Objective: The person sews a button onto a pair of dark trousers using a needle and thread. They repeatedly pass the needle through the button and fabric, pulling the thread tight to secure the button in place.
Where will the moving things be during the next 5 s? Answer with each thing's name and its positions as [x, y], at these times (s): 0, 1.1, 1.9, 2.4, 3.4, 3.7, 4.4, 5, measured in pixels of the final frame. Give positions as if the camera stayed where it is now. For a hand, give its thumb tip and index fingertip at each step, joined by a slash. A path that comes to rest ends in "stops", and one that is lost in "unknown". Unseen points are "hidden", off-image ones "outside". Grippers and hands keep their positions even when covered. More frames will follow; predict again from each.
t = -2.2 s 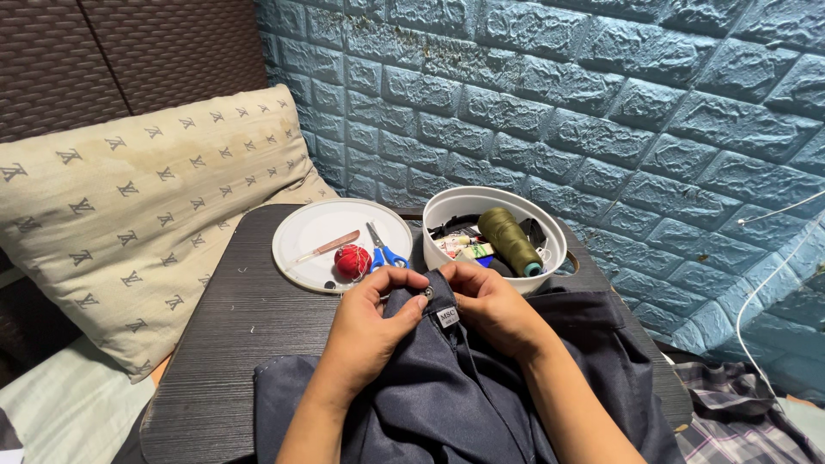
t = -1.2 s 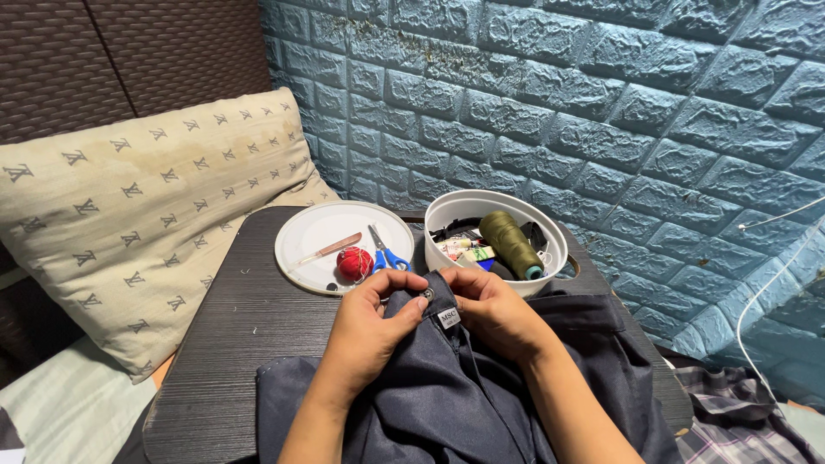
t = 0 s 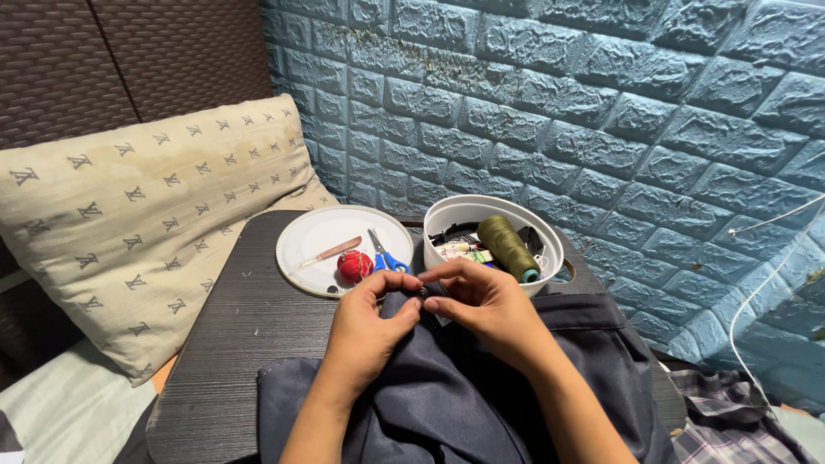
sewing needle with thread: hidden [430, 298] [501, 279] [555, 237] [421, 296] stops
left hand: [419, 303]/[418, 290] [422, 302]/[416, 287] [416, 301]/[408, 288] [413, 298]/[404, 285] [416, 301]/[408, 284] [415, 301]/[407, 284] [415, 300]/[397, 261] [415, 300]/[405, 283]
right hand: [433, 303]/[426, 281] [448, 306]/[443, 285] [520, 262]/[518, 267] [604, 242]/[584, 242] [432, 300]/[435, 293] [431, 298]/[432, 293] [430, 302]/[428, 295] [422, 305]/[431, 290]

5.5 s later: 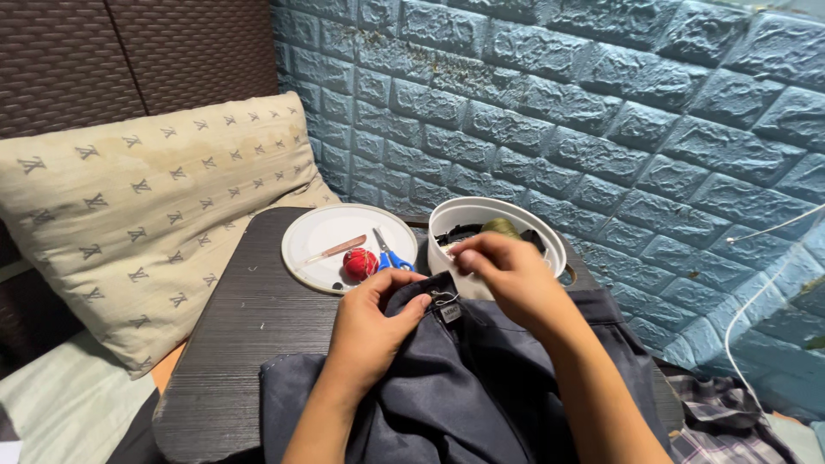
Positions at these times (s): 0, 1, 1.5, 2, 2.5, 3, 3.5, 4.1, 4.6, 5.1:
sewing needle with thread: [452, 258] [473, 250] [483, 247] [512, 242] [538, 238] hidden hidden hidden hidden hidden
left hand: [427, 300]/[425, 285] [426, 304]/[412, 278] [425, 303]/[412, 274] [424, 304]/[411, 271] [424, 303]/[411, 271] [421, 303]/[410, 271] [424, 303]/[410, 271] [425, 298]/[406, 266] [427, 300]/[426, 279] [427, 300]/[423, 276]
right hand: [462, 262]/[454, 261] [520, 223]/[511, 230] [518, 261]/[495, 248] [471, 278]/[466, 286] [548, 236]/[556, 231] [441, 288]/[438, 292] [448, 279]/[444, 272] [460, 275]/[445, 247] [445, 301]/[435, 292] [442, 294]/[438, 295]

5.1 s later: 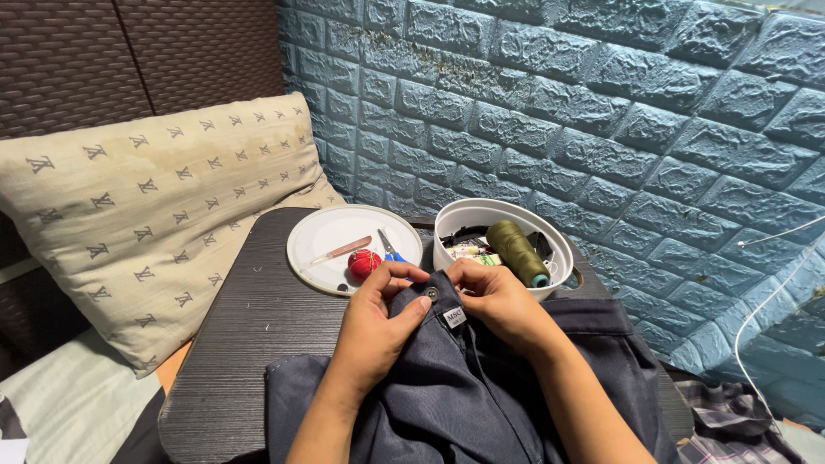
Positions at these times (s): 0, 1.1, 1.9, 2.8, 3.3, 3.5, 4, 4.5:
sewing needle with thread: hidden hidden [425, 289] [432, 294] [496, 252] [536, 236] [436, 298] [443, 294]
right hand: [445, 297]/[441, 297] [442, 297]/[437, 293] [436, 295]/[431, 286] [438, 305]/[439, 287] [509, 250]/[514, 254] [546, 234]/[553, 236] [439, 304]/[442, 295] [457, 289]/[457, 303]

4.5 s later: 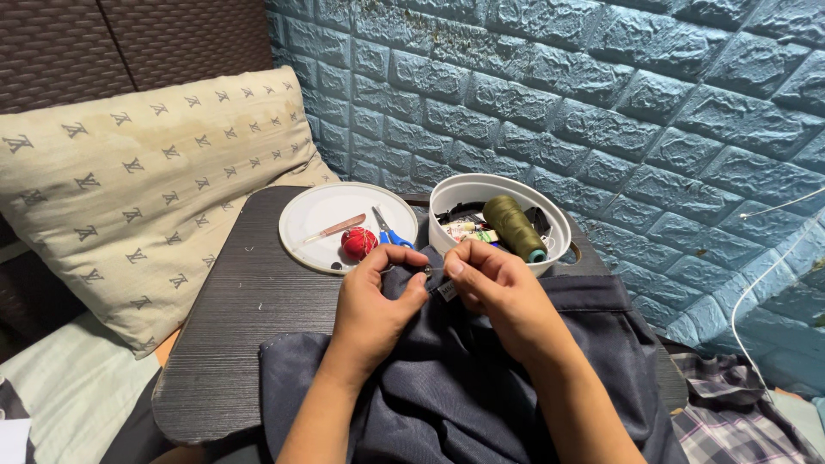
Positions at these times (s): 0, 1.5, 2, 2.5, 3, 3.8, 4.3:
sewing needle with thread: [437, 268] [428, 273] [426, 273] [428, 274] [425, 248] [487, 220] [488, 223]
left hand: [424, 280]/[420, 264] [420, 280]/[416, 263] [420, 279]/[400, 249] [419, 275]/[394, 258] [421, 279]/[396, 251] stops
right hand: [451, 263]/[451, 276] [439, 283]/[438, 274] [427, 285]/[437, 275] [424, 279]/[427, 257] [431, 247]/[417, 259] [513, 202]/[503, 206] [523, 224]/[502, 217]

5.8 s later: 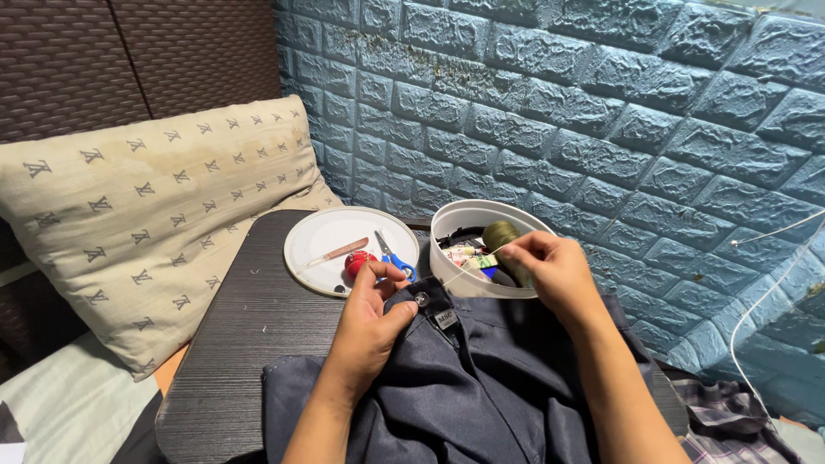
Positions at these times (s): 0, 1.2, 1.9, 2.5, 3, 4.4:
sewing needle with thread: [494, 251] [528, 240] [483, 260] [439, 281] hidden hidden
left hand: [415, 308]/[402, 277] [426, 304]/[415, 301] [423, 304]/[413, 273] [426, 311]/[423, 289] stops
right hand: [507, 251]/[506, 252] [533, 242]/[541, 246] [530, 264]/[530, 243] [449, 286]/[444, 280] [440, 301]/[433, 297] [437, 298]/[432, 298]

